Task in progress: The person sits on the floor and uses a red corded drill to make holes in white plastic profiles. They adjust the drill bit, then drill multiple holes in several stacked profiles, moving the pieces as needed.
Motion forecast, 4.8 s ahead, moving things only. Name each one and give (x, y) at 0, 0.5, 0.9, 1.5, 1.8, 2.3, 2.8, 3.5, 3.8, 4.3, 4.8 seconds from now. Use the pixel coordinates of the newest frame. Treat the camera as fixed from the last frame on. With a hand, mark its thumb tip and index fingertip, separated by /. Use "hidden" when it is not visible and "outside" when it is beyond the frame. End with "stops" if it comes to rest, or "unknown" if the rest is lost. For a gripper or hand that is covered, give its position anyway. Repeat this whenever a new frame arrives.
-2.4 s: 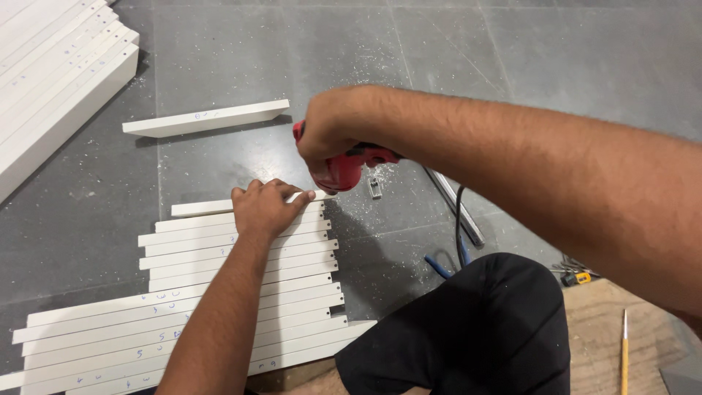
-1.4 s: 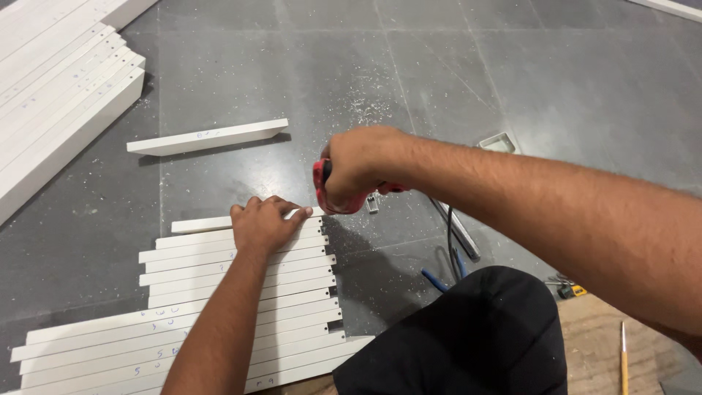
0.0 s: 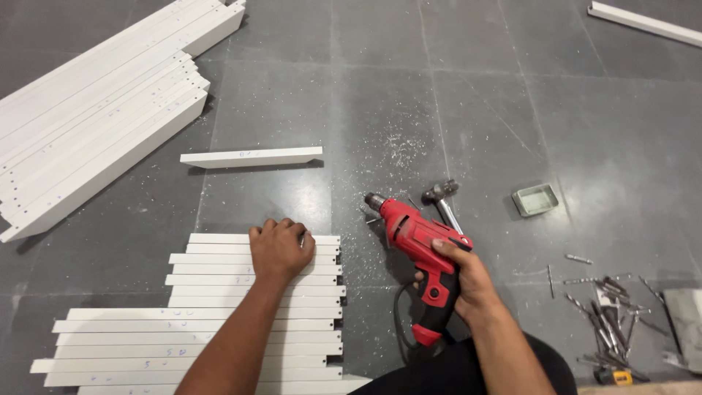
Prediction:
red corded drill: (422, 244) (422, 233) (417, 231) (425, 239) (417, 234) (409, 230) (404, 226) (364, 214) (363, 215) (360, 218) (354, 217)
short white plastic profile: (251, 157) (254, 157) (268, 210) (262, 229) stops
left hand: (306, 234)/(301, 235) (291, 173)/(282, 149) (314, 220)/(307, 213) (324, 234)/(308, 231) stops
right hand: (438, 244)/(424, 241) (439, 237)/(423, 238) (435, 238)/(422, 234) (419, 248)/(432, 217) (408, 247)/(421, 214) (402, 242)/(412, 213) (385, 233)/(398, 216) (340, 220)/(356, 211) (341, 222)/(357, 211) stops

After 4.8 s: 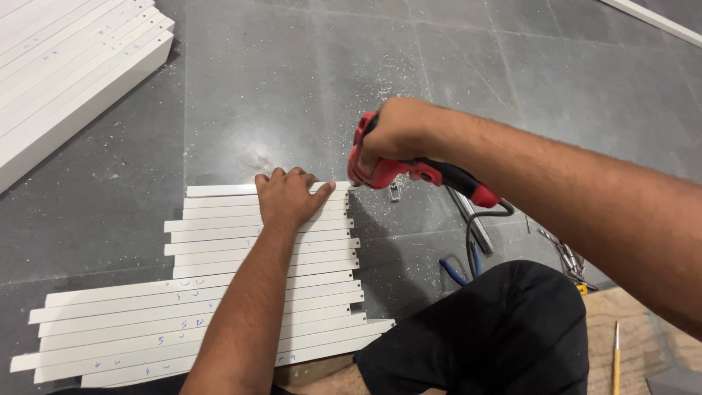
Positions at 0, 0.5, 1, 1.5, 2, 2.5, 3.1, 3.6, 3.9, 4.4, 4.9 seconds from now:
red corded drill: (386, 165) (386, 167) (382, 168) (382, 169) (360, 174) (350, 175) (352, 179) (357, 175) (367, 171) (406, 164) (482, 127)
right hand: (371, 173)/(382, 163) (372, 171)/(387, 164) (373, 170)/(384, 165) (367, 170)/(372, 165) (342, 172)/(341, 168) (341, 177)/(333, 169) (345, 177)/(339, 174) (348, 178)/(341, 159) (357, 176)/(353, 161) (392, 176)/(389, 160) (469, 138)/(465, 121)

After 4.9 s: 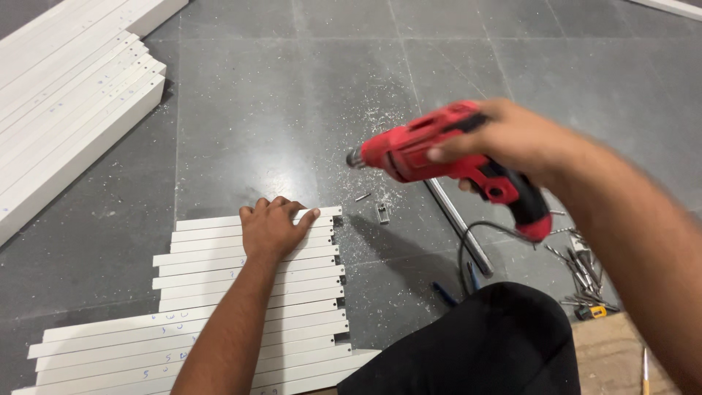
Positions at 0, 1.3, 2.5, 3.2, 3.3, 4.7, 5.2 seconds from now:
red corded drill: (439, 148) (418, 212) (425, 212) stops
short white plastic profile: (259, 218) (244, 159) stops
bundle of long white profiles: (189, 351) (192, 392) (172, 306) (156, 312) (158, 309) (178, 333) (133, 325)
left hand: (316, 212)/(299, 211) outside/(296, 323) (251, 322)/(280, 262) (218, 309)/(133, 339) (208, 316)/(168, 349) (204, 317)/(185, 368) (169, 314)/(174, 330)
right hand: (432, 158)/(433, 139) (439, 207)/(422, 219) (314, 266)/(318, 237) (250, 293)/(258, 247) (237, 291)/(250, 249) (200, 302)/(215, 257) (165, 303)/(164, 251)

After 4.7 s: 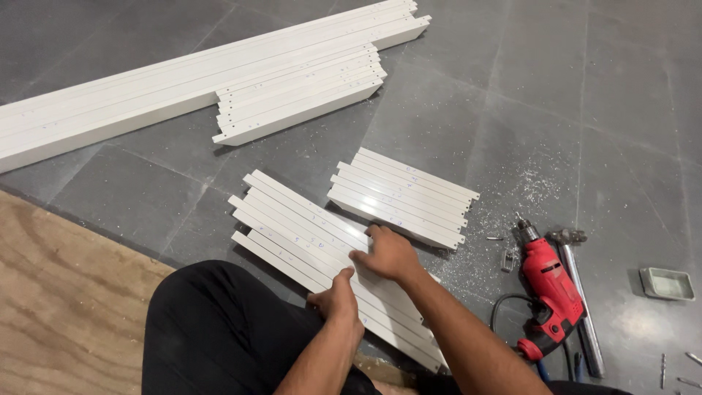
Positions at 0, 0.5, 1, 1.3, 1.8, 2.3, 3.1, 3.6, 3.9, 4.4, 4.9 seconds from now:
bundle of long white profiles: (335, 269) (330, 243) (461, 114) (424, 232) (376, 276) (366, 267) (351, 266) (347, 258) (342, 251) stops
bundle of short white profiles: (404, 199) (404, 199) (404, 199) (404, 199) (404, 199) (404, 199) (404, 199) (404, 199) (418, 195) (444, 159) (436, 184)
left hand: (352, 269)/(314, 300) (343, 251)/(325, 268) (371, 148)/(356, 128) (414, 211)/(405, 190) (399, 251)/(397, 235) (392, 334)/(425, 261) (402, 328)/(418, 256) (415, 258)/(391, 223) (397, 208)/(397, 218) (428, 154)/(400, 146) (418, 188)/(420, 176)
right hand: (353, 257)/(370, 234) (354, 241)/(366, 208) (398, 206)/(440, 184) (379, 262)/(400, 263) (336, 282)/(321, 280) (501, 308)/(498, 302) (476, 290)/(474, 274) (462, 261)/(477, 243) (430, 183)/(442, 166) (442, 185)/(442, 192) (403, 228)/(389, 231)

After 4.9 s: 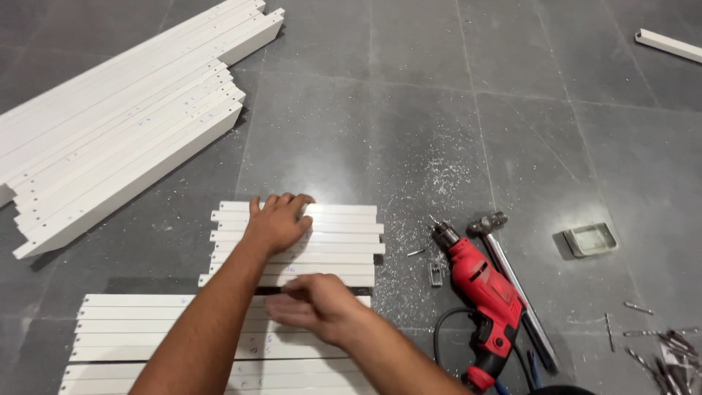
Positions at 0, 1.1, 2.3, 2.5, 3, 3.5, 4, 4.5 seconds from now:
red corded drill: (485, 290) (483, 272) (493, 257) (550, 251) (508, 278) (516, 280) (534, 277) (503, 354)
bundle of long white profiles: (230, 346) (235, 354) (234, 327) (233, 323) (234, 309) (234, 319) stops
bundle of short white profiles: (294, 246) (284, 223) stops
long white plastic profile: hidden hidden (240, 380) (240, 380) (240, 367) (243, 366) (253, 370) (236, 383)
left hand: (307, 219)/(308, 201) (358, 380)/(354, 297) (355, 356)/(347, 290) (345, 356)/(347, 296) (329, 342)/(342, 304) (336, 343)/(326, 320) (347, 352)/(344, 327) (383, 353)/(374, 333)
right hand: (298, 281)/(284, 288) (489, 247)/(503, 234) (507, 274)/(487, 267) (575, 303)/(525, 269) (539, 328)/(482, 277) (544, 328)/(487, 289) (556, 321)/(526, 254) outside/(492, 313)

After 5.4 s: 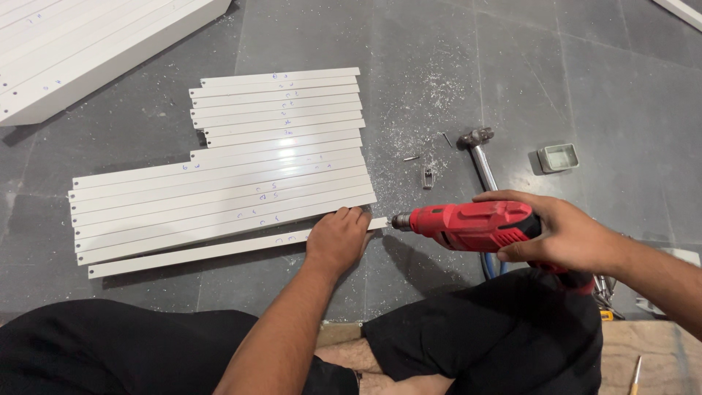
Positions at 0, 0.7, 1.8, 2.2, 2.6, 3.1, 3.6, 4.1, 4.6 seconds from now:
red corded drill: (477, 225) (478, 223) (445, 204) (438, 208) (440, 207) (439, 205) (437, 206) (434, 206) (432, 206)
right hand: (495, 257)/(475, 198) (496, 255)/(476, 197) (427, 223)/(430, 196) (422, 224)/(432, 203) (427, 227)/(438, 205) (431, 229)/(446, 203) (426, 228)/(441, 200) (423, 228)/(430, 192) (421, 227)/(425, 192)

